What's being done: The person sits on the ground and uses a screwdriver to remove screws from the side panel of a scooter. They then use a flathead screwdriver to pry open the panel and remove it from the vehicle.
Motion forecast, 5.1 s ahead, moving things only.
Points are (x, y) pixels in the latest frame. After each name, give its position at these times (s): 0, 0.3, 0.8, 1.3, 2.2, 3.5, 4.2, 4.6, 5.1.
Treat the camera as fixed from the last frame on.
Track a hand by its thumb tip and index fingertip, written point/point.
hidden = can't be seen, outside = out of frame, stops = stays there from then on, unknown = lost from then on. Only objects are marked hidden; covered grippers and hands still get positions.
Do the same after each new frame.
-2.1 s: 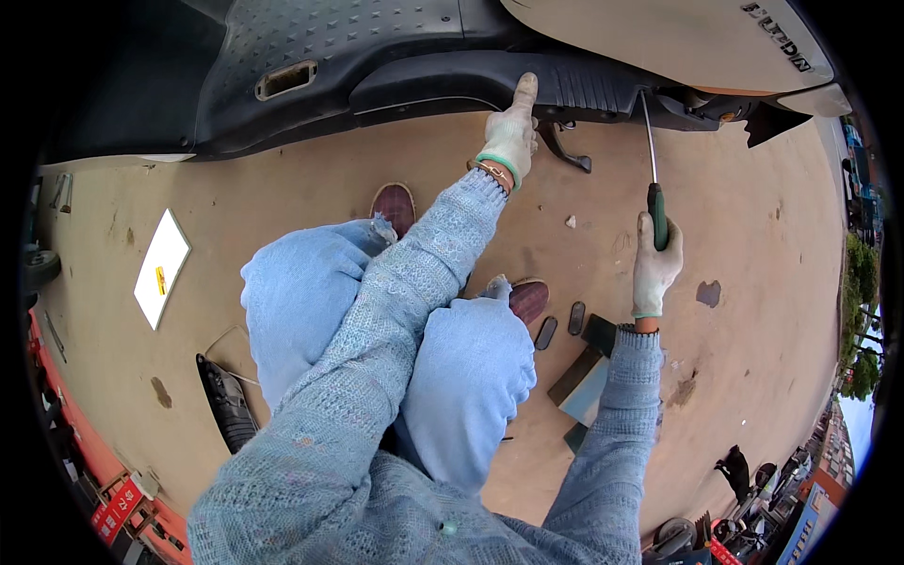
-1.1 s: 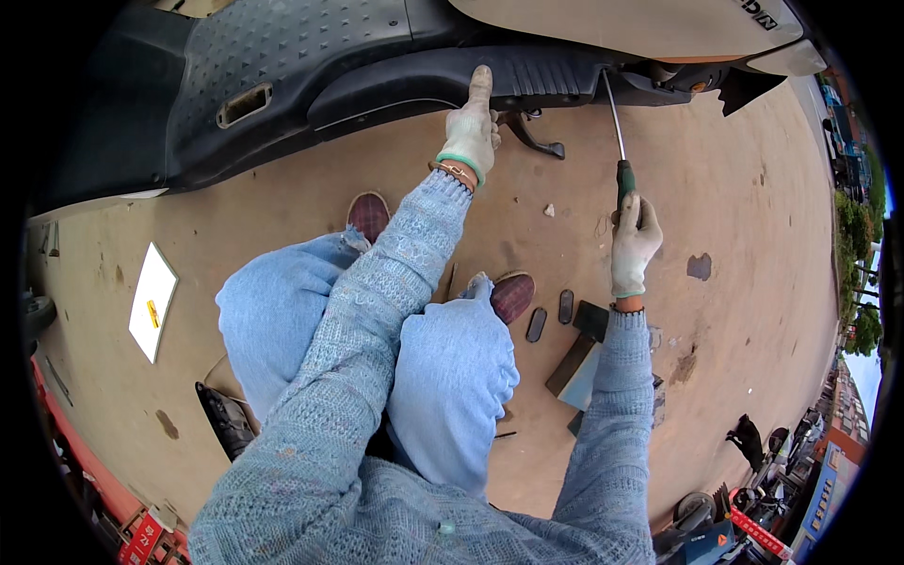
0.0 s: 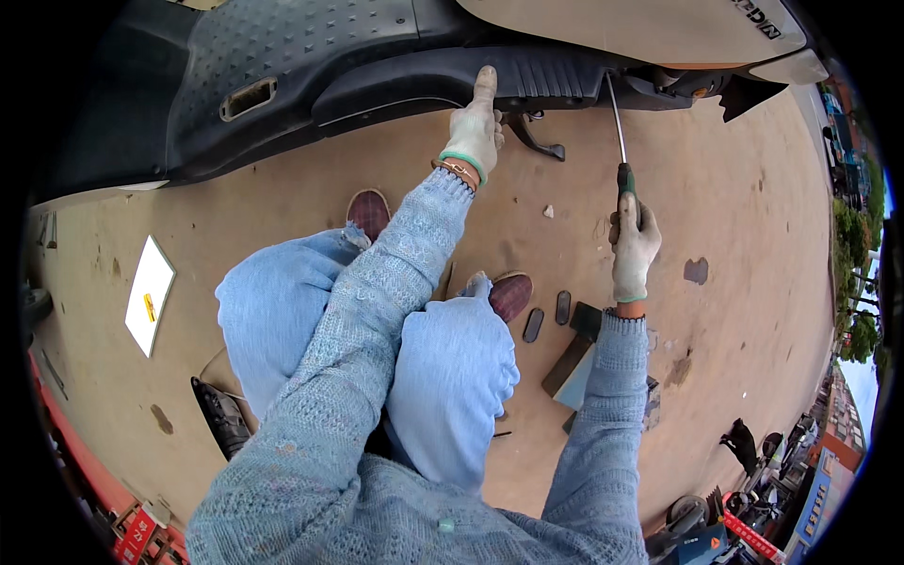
green-handled screwdriver: (624, 172) (628, 174) (626, 175) (626, 173) (688, 326) (472, 380) (441, 342) (427, 243) (424, 217)
left hand: (492, 67)/(495, 105) (492, 68)/(495, 106) (490, 67)/(496, 104) (490, 68)/(494, 105) (465, 155)/(482, 157) (330, 211)/(359, 211) (354, 181)/(375, 183) (339, 153)/(350, 150) (348, 151)/(355, 144)
right hand: (630, 197)/(633, 201) (648, 193)/(620, 199) (638, 199)/(620, 202) (637, 194)/(612, 199) (703, 352)/(672, 337) (493, 411)/(489, 394) (459, 366)/(450, 363) (441, 258)/(433, 266) (436, 231)/(432, 239)

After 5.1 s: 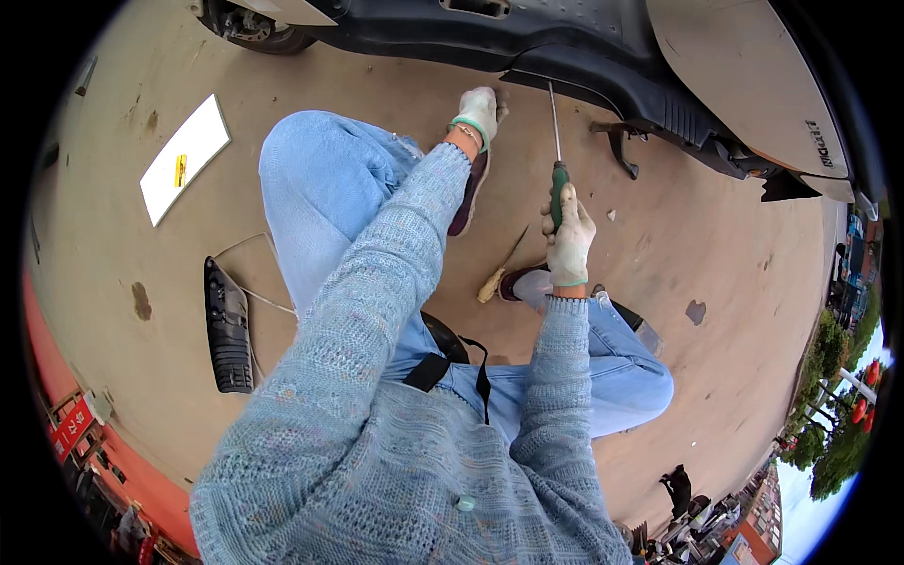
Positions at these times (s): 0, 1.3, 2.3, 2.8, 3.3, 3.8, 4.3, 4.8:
green-handled screwdriver: (559, 174) (590, 197) (583, 205) (584, 202) (580, 200) (574, 207) (565, 205) (573, 199)
left hand: (488, 93)/(495, 90) (524, 84)/(525, 85) (520, 92)/(523, 93) (518, 91)/(523, 91) (517, 89)/(523, 90) (520, 95)/(517, 102) (517, 91)/(517, 95) (517, 99)/(518, 104)
right hand: (570, 188)/(554, 194) (598, 210)/(586, 211) (594, 227)/(575, 215) (587, 221)/(582, 212) (593, 218)/(576, 219) (586, 225)/(575, 219) stops

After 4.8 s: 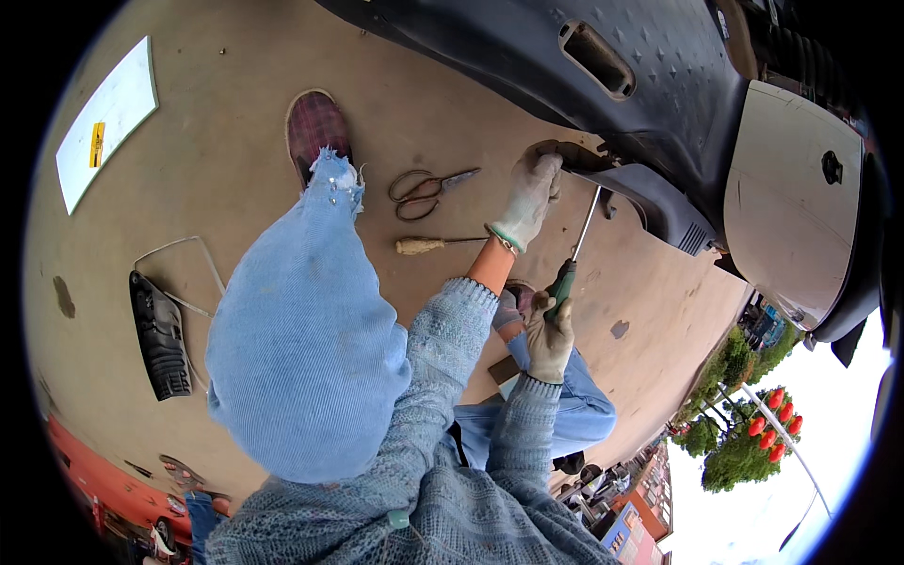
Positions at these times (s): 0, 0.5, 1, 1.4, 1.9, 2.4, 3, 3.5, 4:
green-handled screwdriver: (568, 270) (569, 257) (568, 258) (569, 255) (558, 253) (555, 243) (552, 234) stops
left hand: (558, 156)/(556, 162) (561, 136)/(557, 148) (559, 137)/(559, 146) (561, 131)/(562, 141) (571, 154)/(569, 171) (577, 199)/(570, 211) (575, 186)/(562, 195) (586, 179)/(575, 188) (585, 170)/(574, 178)
right hand: (570, 304)/(558, 288) (570, 292)/(559, 279) (571, 292)/(558, 278) (571, 290)/(561, 277) (563, 281)/(543, 262) (552, 278)/(540, 261) (547, 268)/(543, 258) (563, 279)/(535, 260) (567, 277)/(533, 259)

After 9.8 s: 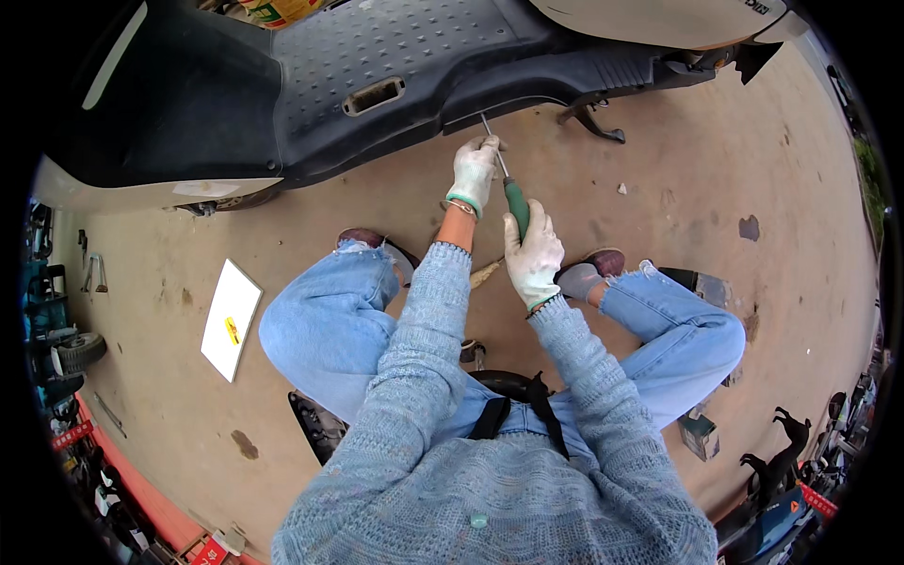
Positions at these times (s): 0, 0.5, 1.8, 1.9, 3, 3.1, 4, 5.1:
green-handled screwdriver: (511, 189) (518, 187) (507, 186) (509, 184) (605, 325) (607, 327) (626, 336) (636, 209)
left hand: (496, 136)/(505, 145) (498, 139)/(511, 159) (465, 117)/(479, 122) (464, 117)/(478, 122) (544, 169)/(554, 170) (544, 167)/(554, 169) (576, 168)/(579, 172) (518, 103)/(522, 103)
right hand: (521, 205)/(532, 209) (530, 202)/(532, 206) (523, 200)/(510, 211) (527, 198)/(513, 207) (630, 343)/(597, 345) (632, 346)/(600, 349) (649, 353)/(622, 358) (650, 222)/(631, 228)

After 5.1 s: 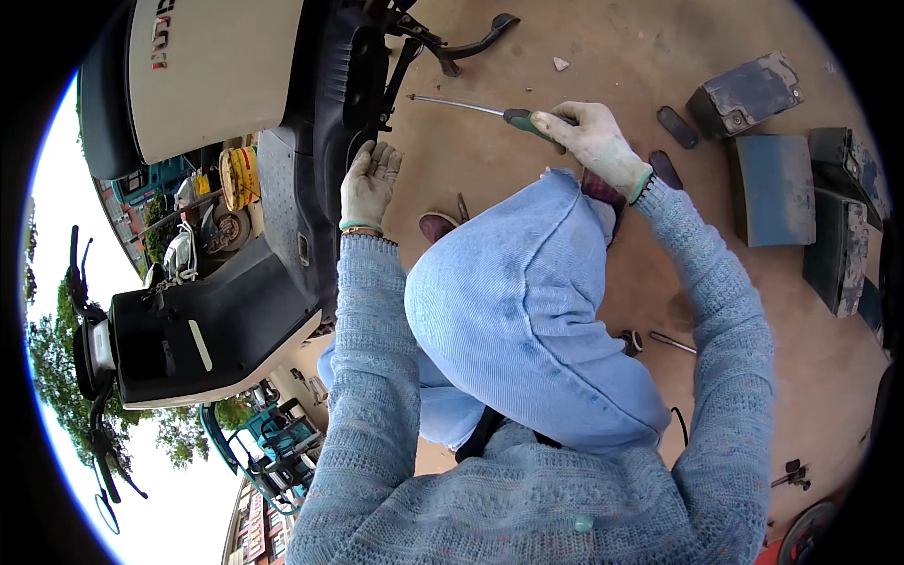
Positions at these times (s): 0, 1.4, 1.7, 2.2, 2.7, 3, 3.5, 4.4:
green-handled screwdriver: (514, 117) (457, 121) (458, 119) (457, 117) (461, 116) (463, 104) (465, 113) (473, 107)
left hand: (361, 154)/(371, 143) (382, 100)/(389, 92) (383, 100)/(388, 92) (395, 97)/(408, 90) (413, 100)/(421, 95) (418, 97)/(419, 89) (405, 96)/(417, 91) (411, 94)/(420, 91)
right hand: (535, 116)/(551, 129) (464, 130)/(483, 125) (471, 117)/(480, 131) (478, 110)/(477, 133) (487, 133)/(494, 108) (494, 110)/(493, 98) (502, 116)/(500, 119) (511, 102)/(504, 114)

